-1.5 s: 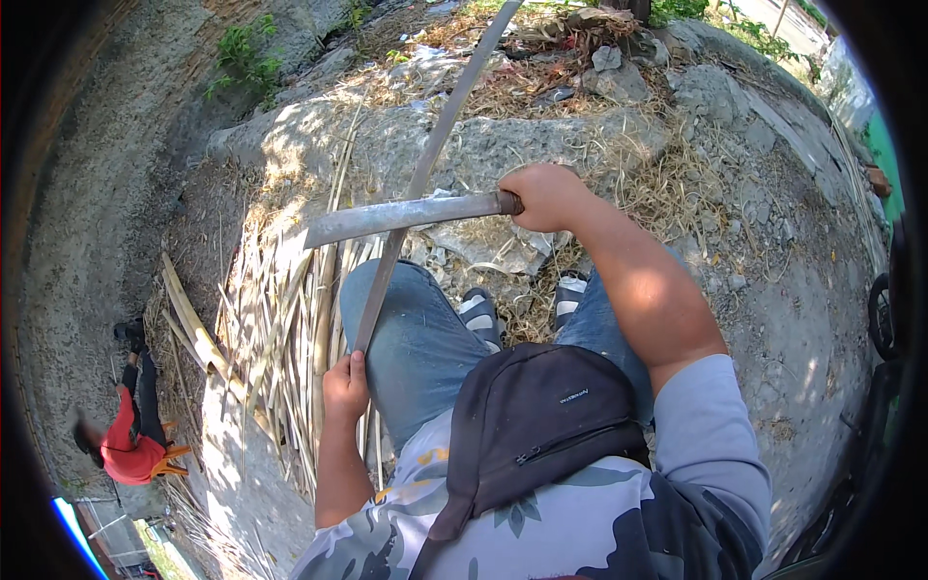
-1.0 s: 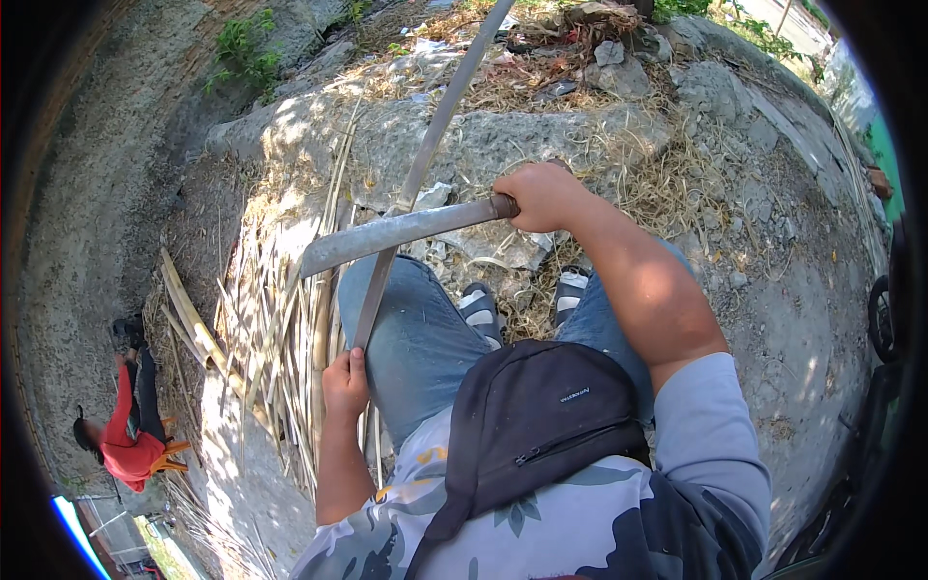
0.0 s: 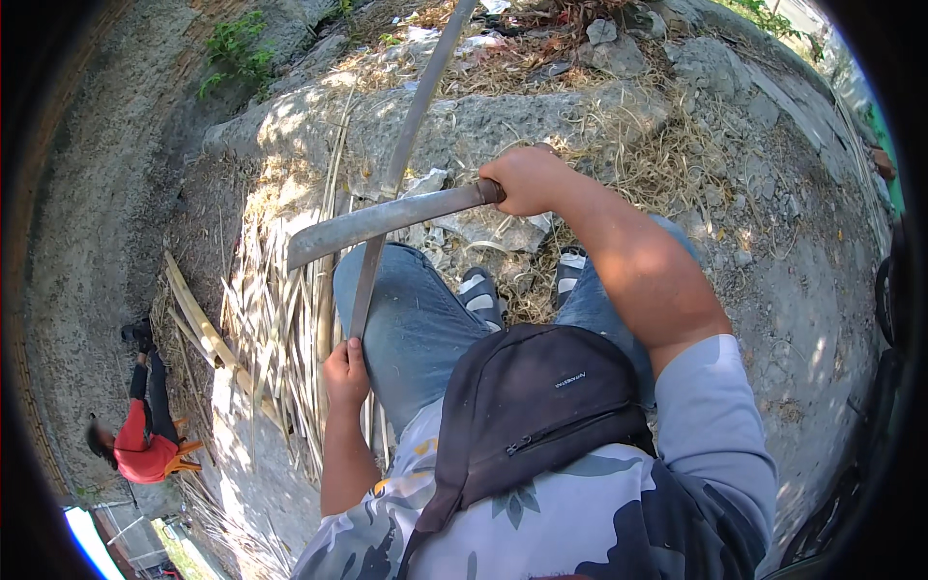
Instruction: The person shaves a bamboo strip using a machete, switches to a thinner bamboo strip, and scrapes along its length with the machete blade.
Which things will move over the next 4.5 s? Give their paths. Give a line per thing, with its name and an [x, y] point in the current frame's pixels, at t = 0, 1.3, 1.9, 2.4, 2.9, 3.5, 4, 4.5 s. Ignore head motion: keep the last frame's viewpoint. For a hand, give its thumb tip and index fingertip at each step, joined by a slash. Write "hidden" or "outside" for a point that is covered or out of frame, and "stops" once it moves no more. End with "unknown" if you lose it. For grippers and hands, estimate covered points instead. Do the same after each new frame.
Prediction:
machete with dark wooden handle: [420, 209] [449, 105] [430, 232] [426, 138] [461, 242] [521, 189] [533, 153] [608, 151]
long flat bamboo strip: [394, 177] [403, 182] [397, 186] [387, 184] [354, 185] [411, 192] [403, 194] [397, 177]
left hand: [354, 337]/[359, 354] [360, 337]/[360, 360] [359, 340]/[363, 360] [357, 339]/[363, 359] [338, 349]/[355, 373] [362, 348]/[368, 368] [358, 365]/[361, 383] [352, 378]/[356, 399]
right hand: [505, 203]/[500, 192] [527, 162]/[526, 150] [510, 208]/[500, 195] [510, 182]/[512, 170] [580, 246]/[578, 220] [628, 323]/[646, 292] [624, 309]/[633, 288] [654, 310]/[665, 293]

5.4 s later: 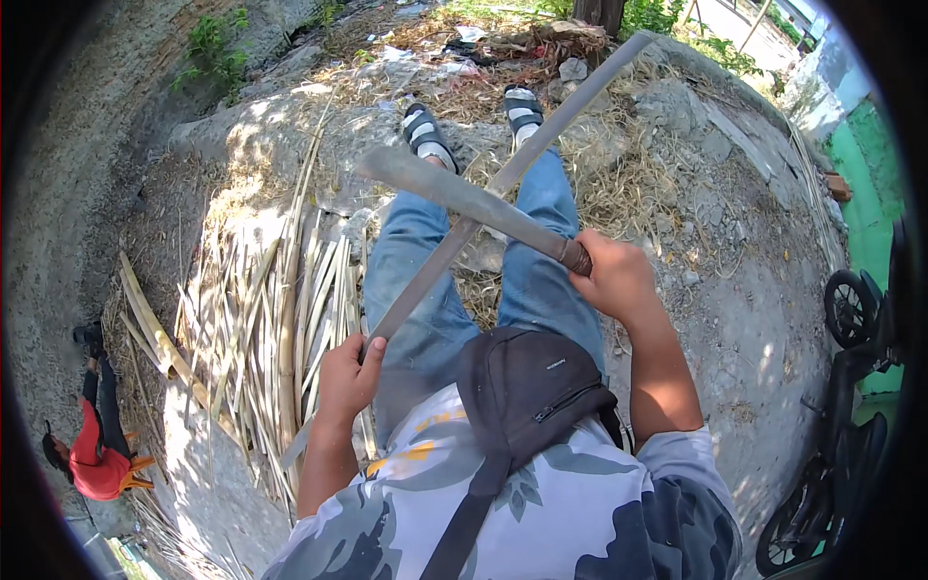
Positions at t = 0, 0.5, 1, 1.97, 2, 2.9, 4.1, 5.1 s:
machete with dark wooden handle: [490, 210] [437, 278] [435, 306] [652, 151] [638, 157] [522, 288] [560, 268] [680, 186]
long flat bamboo strip: [493, 193] [466, 199] [470, 203] [475, 261] [476, 264] [508, 249] [525, 240] [514, 283]
left hand: [382, 340]/[365, 362] [373, 354]/[362, 372] [375, 359]/[366, 375] [345, 385]/[334, 399] [349, 383]/[338, 397] [380, 360]/[364, 374] [371, 372]/[363, 391] [350, 388]/[341, 408]
right hand: [571, 273]/[580, 251] [522, 304]/[527, 280] [524, 315]/[530, 297] [674, 240]/[686, 231] [666, 250]/[678, 240] [596, 322]/[607, 306] [624, 313]/[634, 303] [692, 278]/[699, 272]

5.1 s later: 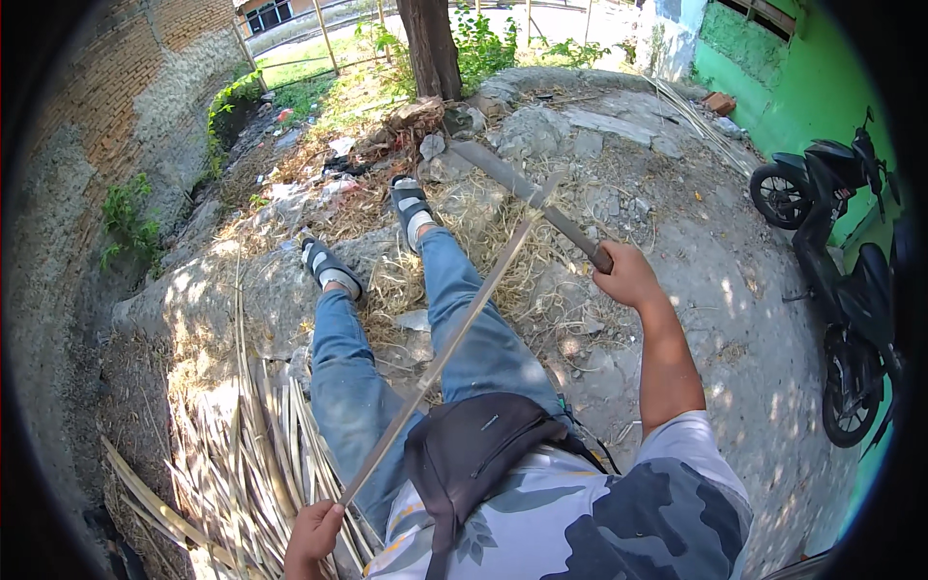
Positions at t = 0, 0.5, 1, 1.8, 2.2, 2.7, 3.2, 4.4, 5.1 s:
machete with dark wooden handle: [542, 206] [510, 258] [447, 375] [421, 350] [417, 308] [454, 218] [410, 359] [403, 416] [412, 427]
long flat bamboo strip: [439, 362] [433, 356] [446, 337] [420, 295] [424, 300] [395, 322] [423, 310] [439, 273] [451, 273]
left hand: [337, 503]/[338, 523] [344, 487]/[340, 501] [371, 471]/[356, 481] [371, 456]/[359, 469] [379, 468]/[369, 479] [367, 479]/[361, 489] [384, 481]/[368, 481] [408, 461]/[395, 445] [405, 463]/[394, 444]
right hand: [593, 277]/[598, 267] [580, 307]/[583, 293] [528, 373]/[528, 357] [508, 353]/[507, 334] [505, 348]/[508, 333] [520, 310]/[524, 295] [499, 361]/[498, 343] [480, 395]/[473, 376] [490, 401]/[480, 380]

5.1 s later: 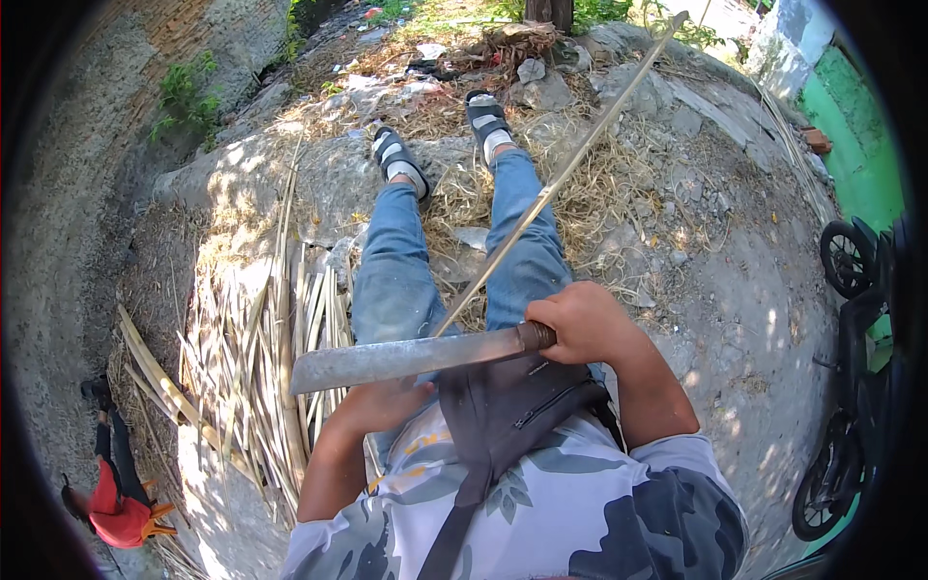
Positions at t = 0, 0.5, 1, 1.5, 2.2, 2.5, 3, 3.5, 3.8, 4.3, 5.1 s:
machete with dark wooden handle: [452, 351] [443, 339] [435, 339] [427, 330] [442, 323] [430, 338] [425, 334] [448, 264] [445, 340] [470, 255] [451, 323]
long flat bamboo strip: [541, 202] [526, 190] [516, 187] [520, 185] [524, 187] [532, 207] [546, 195] [463, 191] [524, 204] [499, 211] [530, 210]
left hand: [432, 387]/[425, 363] [431, 380]/[429, 361] [433, 370]/[428, 346] [439, 374]/[431, 351] [425, 379]/[418, 362] [437, 384]/[431, 361] [447, 378]/[441, 350] [421, 382]/[398, 388] [418, 388]/[410, 357] [413, 388]/[398, 380] [423, 386]/[403, 381]
right hand: [540, 348]/[539, 322] [537, 341]/[534, 315] [526, 348]/[524, 323] [522, 337]/[520, 317] [537, 326]/[537, 305] [528, 345]/[523, 323] [525, 340]/[521, 317] [547, 309]/[556, 287] [543, 333]/[539, 308] [561, 304]/[566, 284] [549, 322]/[547, 305]

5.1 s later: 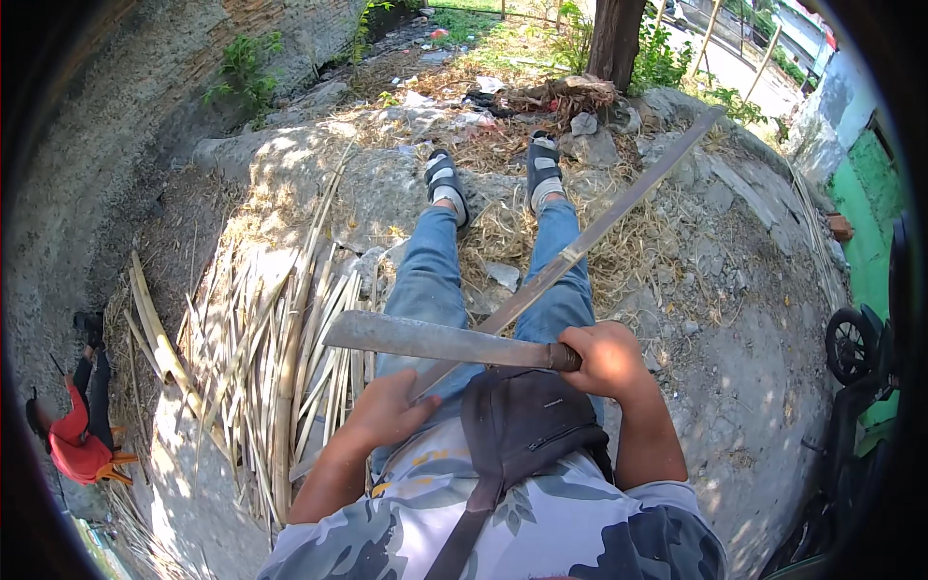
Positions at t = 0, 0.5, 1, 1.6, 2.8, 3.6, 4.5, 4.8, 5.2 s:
machete with dark wooden handle: [476, 347] [534, 255] [476, 353] [490, 364] [440, 345] [463, 322] [484, 288] [472, 308] [491, 291]
long flat bamboo strip: [568, 257] [537, 258] [562, 273] [567, 284] [487, 269] [505, 272] [476, 253] [518, 246] [529, 265]
left hand: [436, 401]/[416, 393] [418, 396]/[403, 400] [423, 398]/[406, 398] [417, 404]/[403, 399] [430, 373]/[430, 365] [443, 370]/[435, 372] [425, 375]/[414, 385] [417, 389]/[406, 395] [418, 404]/[404, 409]
right hand: [567, 363]/[569, 346] [593, 343]/[603, 327] [568, 371]/[568, 354] [581, 381]/[580, 361] [533, 363]/[537, 344] [546, 345]/[552, 326] [560, 332]/[570, 314] [556, 328]/[567, 314] [565, 337]/[575, 320]

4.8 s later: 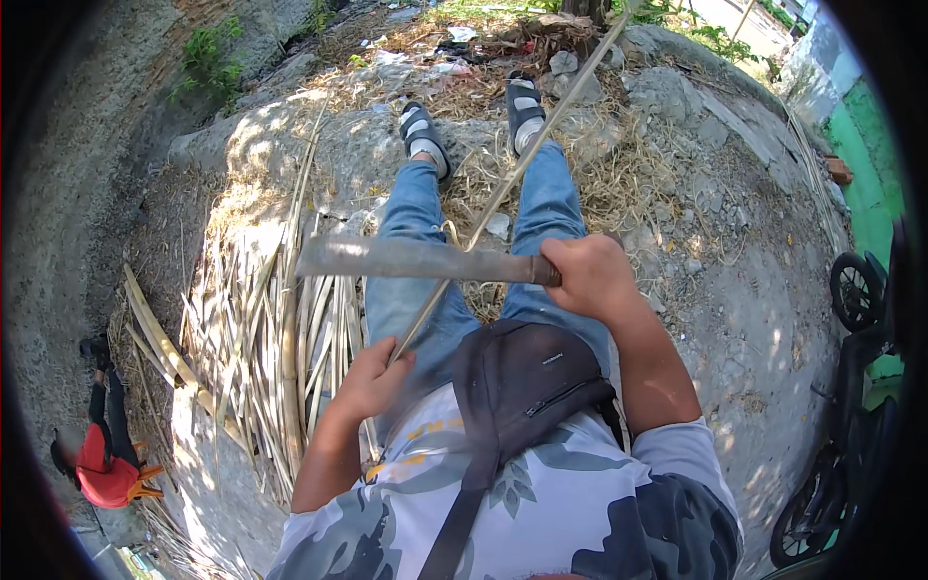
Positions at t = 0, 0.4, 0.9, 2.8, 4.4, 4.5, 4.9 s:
machete with dark wooden handle: [457, 264] [476, 244] [555, 134] [848, 464] hidden hidden [781, 181]
long flat bamboo strip: [500, 193] [514, 211] [457, 206] [397, 162] [399, 173] [399, 177] [441, 175]
left hand: [410, 357]/[401, 364] [414, 372]/[401, 378] [384, 381]/[378, 385] [388, 336]/[374, 354] [400, 332]/[386, 345] [399, 332]/[385, 345] [411, 326]/[394, 339]
right hand: [550, 277]/[559, 261] [560, 286]/[570, 267] [604, 241]/[612, 234] [774, 489]/[799, 402] unknown

